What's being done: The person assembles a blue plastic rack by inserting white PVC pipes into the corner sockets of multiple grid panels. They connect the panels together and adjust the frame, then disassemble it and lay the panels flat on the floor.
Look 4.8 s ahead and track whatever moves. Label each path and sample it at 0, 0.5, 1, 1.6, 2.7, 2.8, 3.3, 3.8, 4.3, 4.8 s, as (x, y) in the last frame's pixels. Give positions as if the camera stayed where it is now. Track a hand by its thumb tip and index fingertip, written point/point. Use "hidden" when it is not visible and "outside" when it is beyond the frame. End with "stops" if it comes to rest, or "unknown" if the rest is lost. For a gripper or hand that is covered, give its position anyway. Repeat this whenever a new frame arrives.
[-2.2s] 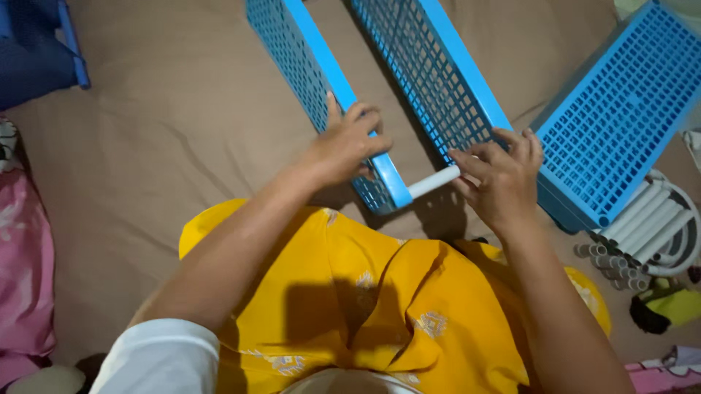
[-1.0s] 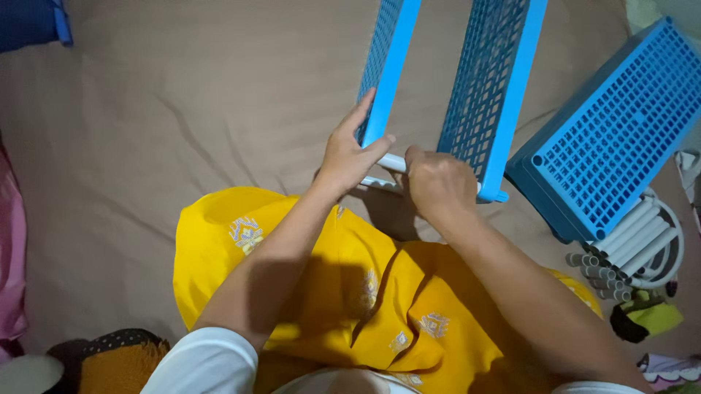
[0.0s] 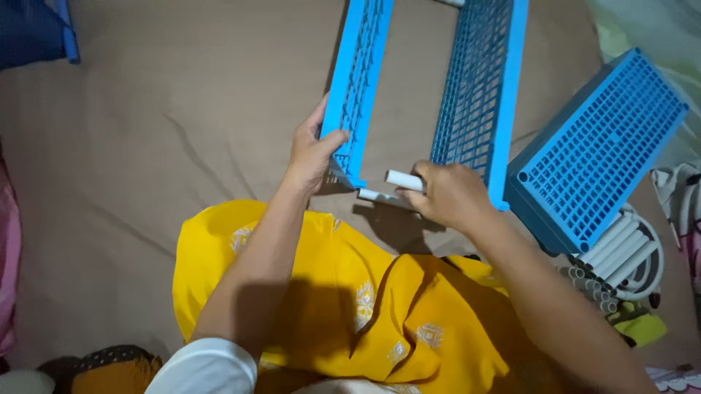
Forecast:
blue plastic grid panel: (359, 77) (341, 55) (287, 32) (355, 20) (642, 91) (650, 95) (628, 128) (626, 131) (618, 136) (623, 132)
blue plastic grid panel: (484, 77) (475, 77) (455, 48) (423, 97) (430, 89) stops
short white PVC pipe: (386, 199) (387, 203) (350, 155) (341, 174) (380, 193) stops
short white PVC pipe: (422, 185) (422, 187) (491, 170) (450, 200) (580, 221) stops
left hand: (346, 135)/(336, 92) (309, 131)/(302, 107) (253, 116)/(244, 86) (289, 114)/(288, 91) (557, 217)/(564, 153) (540, 186)/(532, 133) (496, 166)/(497, 146) (497, 170)/(505, 148) (494, 170)/(489, 157) (491, 173)/(488, 164)
right hand: (400, 193)/(419, 186) (473, 160)/(485, 151) (499, 147)/(482, 147) (447, 170)/(440, 178) (619, 162)/(620, 137) (635, 185)/(629, 157) (619, 220)/(609, 212) (610, 221)/(597, 215) (606, 224)/(601, 216) (596, 227)/(601, 221)

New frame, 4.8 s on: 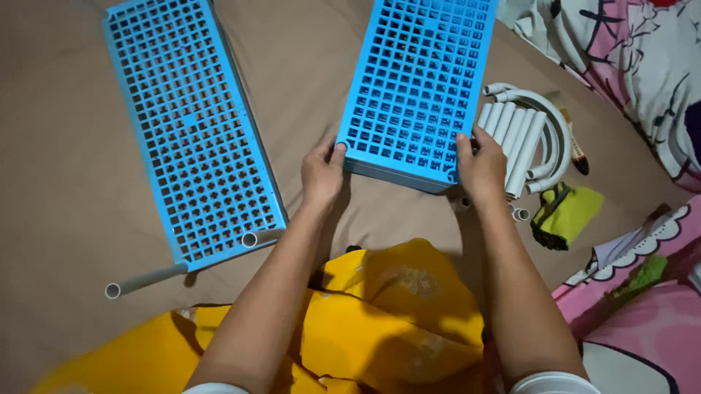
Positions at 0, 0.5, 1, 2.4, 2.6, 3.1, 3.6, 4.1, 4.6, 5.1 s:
blue plastic grid panel: (429, 38) (413, 49) stops
blue plastic grid panel: (188, 119) (188, 119) (185, 132) (148, 158) (165, 155) (167, 160) (169, 156) (174, 152) (170, 135) (174, 121)
short white PVC pipe: (147, 279) (147, 279) (137, 288) (161, 285) (130, 319) (173, 290) (183, 280) (181, 277) (242, 192) (302, 153)
short white PVC pipe: (263, 238) (263, 238) (270, 230) (223, 275) (224, 274) (233, 269) (239, 266) (249, 257) (278, 215) (289, 195)
left hand: (342, 144)/(339, 135) (330, 223)/(335, 214) (219, 253)/(197, 256) (219, 244)/(176, 215) (231, 247)/(194, 216) (228, 249)/(191, 218) (228, 249)/(190, 218) (225, 247)/(190, 215) (169, 237)/(141, 222) (206, 237)/(175, 248)
right hand: (461, 139)/(467, 128) (389, 132)/(390, 116) (293, 212)/(295, 196) (301, 200)/(298, 182) (274, 237)/(274, 219) (264, 236)/(279, 229) (264, 237)/(280, 227) (260, 235)/(272, 223) (305, 186)/(308, 168) (336, 169)/(339, 153)

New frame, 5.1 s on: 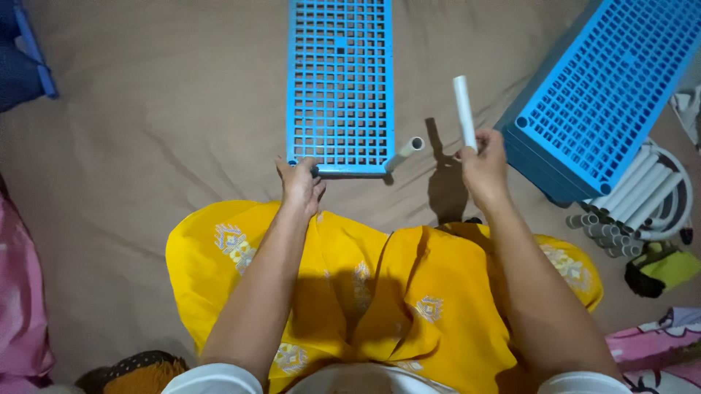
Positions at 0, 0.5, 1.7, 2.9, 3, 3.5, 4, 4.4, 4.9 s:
blue plastic grid panel: (341, 44) (337, 39) (335, 59) (324, 53) (322, 45) (326, 31) (336, 58) stops
short white PVC pipe: (466, 116) (454, 122) (452, 136) (452, 136) (452, 136) (440, 133) (441, 121) outside (633, 184)
short white PVC pipe: (404, 154) (390, 151) (394, 161) (451, 112) (479, 106) (447, 130) (435, 118) (697, 145) (639, 194)
left hand: (316, 159)/(278, 158) (349, 170)/(346, 163) (351, 158)/(334, 148) (342, 157)/(327, 149) (340, 158)/(326, 150) (346, 162)/(356, 166) (401, 164)/(401, 171) (492, 169)/(493, 171) (565, 213)/(563, 215)
right hand: (465, 148)/(475, 135) (448, 151)/(458, 135) (409, 165)/(418, 142) (463, 139)/(467, 142) (481, 134)/(484, 136) (438, 151)/(456, 152) (421, 145)/(429, 147) (645, 156)/(645, 167) (596, 198)/(602, 213)

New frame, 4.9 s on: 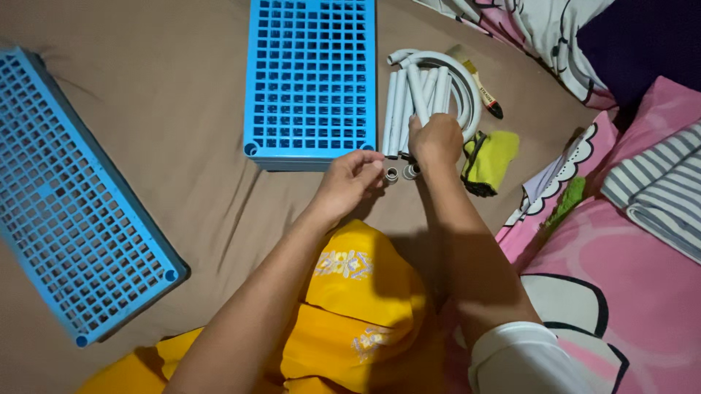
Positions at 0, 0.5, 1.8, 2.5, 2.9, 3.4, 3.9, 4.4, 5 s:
blue plastic grid panel: (46, 190) (46, 190) outside (57, 175) (56, 188) (57, 176) outside outside outside
short white PVC pipe: (440, 96) (433, 98) (420, 121) hidden hidden hidden hidden hidden hidden
short white PVC pipe: hidden hidden hidden outside (203, 47) (213, 40) (185, 182) (135, 229) (147, 253)
short white PVC pipe: hidden hidden hidden hidden (79, 14) (85, 3) (157, 99) (151, 250) (154, 267)
left hand: (380, 162)/(385, 161) (377, 164)/(382, 165) (176, 259)/(125, 213) (136, 268)/(108, 244) (127, 250)/(153, 241) (117, 248)/(118, 242) (171, 234)/(141, 222) (61, 250)/(36, 228) (78, 243)/(44, 214)
right hand: (412, 120)/(430, 128) (421, 122)/(442, 112) (225, 192)/(238, 192) (172, 163)/(164, 167) (205, 150)/(214, 148) (199, 37)/(200, 27) (170, 182)/(184, 176) (143, 208)/(155, 213) (156, 262)/(158, 242)

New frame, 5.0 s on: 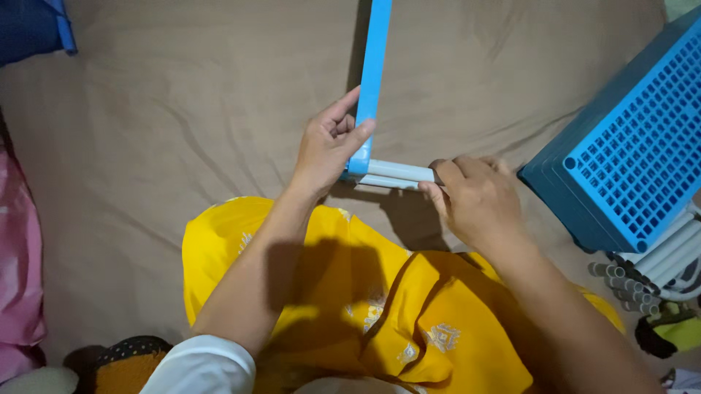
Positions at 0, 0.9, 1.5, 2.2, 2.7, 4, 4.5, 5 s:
blue plastic grid panel: (373, 66) (381, 65) (377, 68) (367, 69) (356, 54) (411, 65) stops
short white PVC pipe: (422, 174) (417, 178) (416, 174) (432, 158) (479, 133) (687, 215) (633, 212) (640, 211)
short white PVC pipe: (391, 183) (383, 185) (388, 183) (401, 183) (415, 176) (447, 182) stops
left hand: (372, 126)/(363, 89) (377, 129)/(369, 90) (375, 129)/(367, 88) (368, 128)/(353, 85) (346, 140)/(326, 81) (562, 199)/(571, 184) (595, 248)/(609, 227) (590, 243)/(605, 225)
right hand: (423, 185)/(437, 173) (401, 188)/(434, 185) (403, 181)/(432, 185) (434, 167)/(450, 168) (490, 166)/(498, 145) (684, 234)/outside (622, 225)/(638, 216) (630, 224)/(650, 214)

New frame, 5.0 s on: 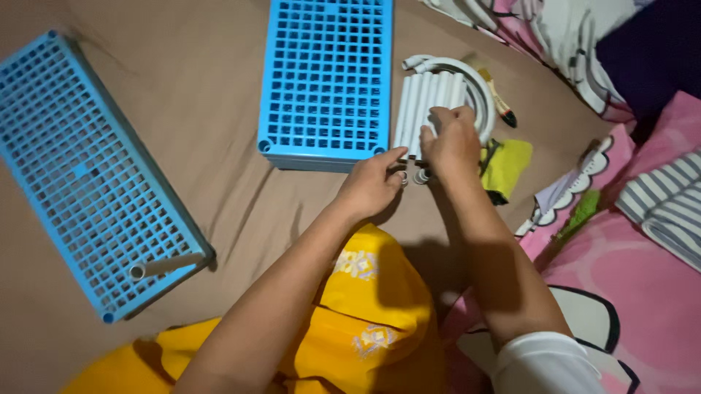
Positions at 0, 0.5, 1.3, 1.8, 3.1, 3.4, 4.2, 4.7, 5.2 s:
blue plastic grid panel: (81, 170) (81, 170) (33, 197) (68, 186) (36, 169) (17, 146) (19, 164) stops
short white PVC pipe: (457, 96) (488, 94) (488, 94) (488, 94) (488, 94) (488, 94) hidden hidden hidden
short white PVC pipe: (168, 265) (168, 265) (168, 235) (195, 228) (271, 153) (270, 158) (431, 81) (430, 83) (421, 90)
left hand: (399, 176)/(403, 149) (304, 197)/(311, 184) (181, 233)/(175, 228) (186, 225)/(176, 227) (174, 231)/(173, 222) (171, 230)/(183, 218) (183, 232)/(194, 235) (221, 211)/(231, 211) (276, 129)/(244, 105)
right hand: (427, 130)/(435, 112) (299, 140)/(295, 120) (214, 198)/(214, 195) (225, 226)/(233, 212) (297, 163)/(303, 150) (298, 168)/(301, 160) (413, 100)/(430, 85) (423, 106)/(428, 100) (403, 102)/(416, 108)

